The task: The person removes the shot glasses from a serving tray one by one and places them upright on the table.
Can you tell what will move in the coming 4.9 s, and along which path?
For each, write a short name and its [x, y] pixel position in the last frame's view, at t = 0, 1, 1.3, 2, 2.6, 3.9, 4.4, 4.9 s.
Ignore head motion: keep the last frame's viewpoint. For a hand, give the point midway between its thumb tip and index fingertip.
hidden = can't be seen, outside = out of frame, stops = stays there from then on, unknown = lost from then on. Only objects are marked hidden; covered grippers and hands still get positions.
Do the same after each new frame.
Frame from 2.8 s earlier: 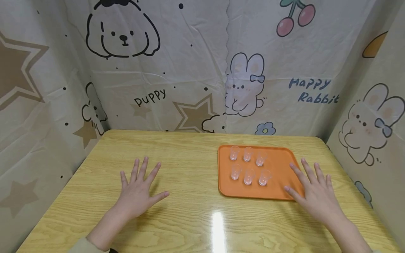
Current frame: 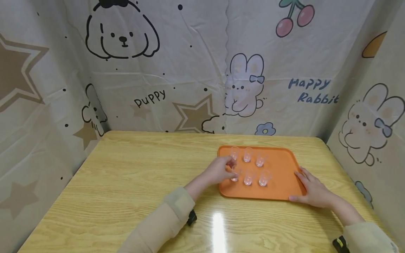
clear shot glass: [235, 174] [207, 140] [204, 138] [202, 145] stops
left hand: [235, 170] [207, 135] [205, 134] [203, 140] [202, 137] [241, 159] [249, 170] [250, 175]

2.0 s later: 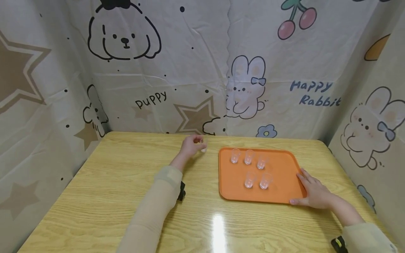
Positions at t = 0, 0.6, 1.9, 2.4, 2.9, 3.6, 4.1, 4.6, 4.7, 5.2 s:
clear shot glass: [249, 181] [249, 181] [249, 181] [249, 181] [249, 180] [245, 174] [227, 155] [201, 137] [198, 136] [191, 143]
left hand: [204, 141] [203, 138] [242, 161] [250, 173] [251, 178] [247, 169] [229, 151] [203, 134] [200, 133] [193, 138]

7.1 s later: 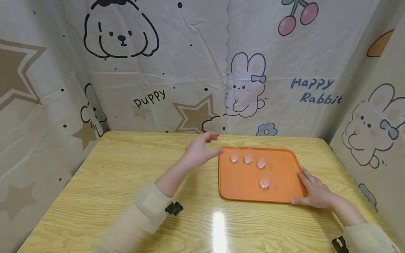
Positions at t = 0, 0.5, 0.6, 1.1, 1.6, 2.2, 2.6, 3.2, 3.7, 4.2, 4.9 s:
clear shot glass: [265, 181] [265, 181] [265, 181] [265, 181] [265, 181] [265, 182] [259, 176] [235, 155] [197, 133] [173, 133] [174, 144]
left hand: [221, 141] [250, 156] [255, 159] [270, 173] [266, 179] [265, 180] [260, 172] [236, 152] [199, 131] [175, 131] [176, 141]

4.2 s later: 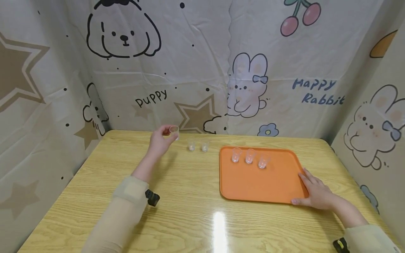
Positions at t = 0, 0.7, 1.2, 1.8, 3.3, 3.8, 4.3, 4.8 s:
clear shot glass: [175, 133] [176, 144] stops
clear shot glass: [236, 156] [236, 156] [236, 156] [236, 156] [236, 156] [236, 157] [243, 161] [245, 167]
left hand: [176, 131] [177, 140] [177, 136] [188, 127] [236, 152] [236, 152] [241, 157] [240, 166]

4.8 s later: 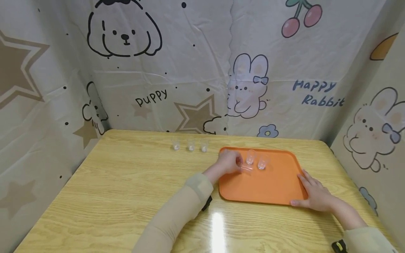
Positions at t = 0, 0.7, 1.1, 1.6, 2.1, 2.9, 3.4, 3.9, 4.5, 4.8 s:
clear shot glass: [245, 168] [242, 169] [228, 156] [210, 151] [205, 158] [205, 161] stops
left hand: [240, 166] [239, 168] [231, 157] [213, 151] [207, 159] [206, 157] [217, 147] [239, 148] [249, 151] [251, 153]

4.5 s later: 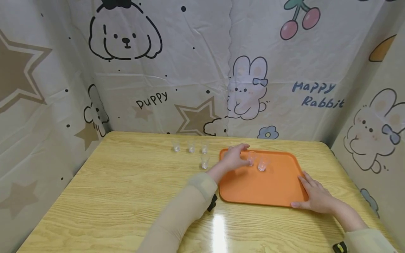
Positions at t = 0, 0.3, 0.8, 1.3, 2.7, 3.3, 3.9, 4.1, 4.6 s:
clear shot glass: [251, 160] [250, 159] [249, 160] [243, 156] [191, 148] [189, 159] stops
left hand: [249, 152] [251, 154] [251, 156] [245, 152] [194, 144] [191, 155] [191, 153] [191, 150] [200, 144]

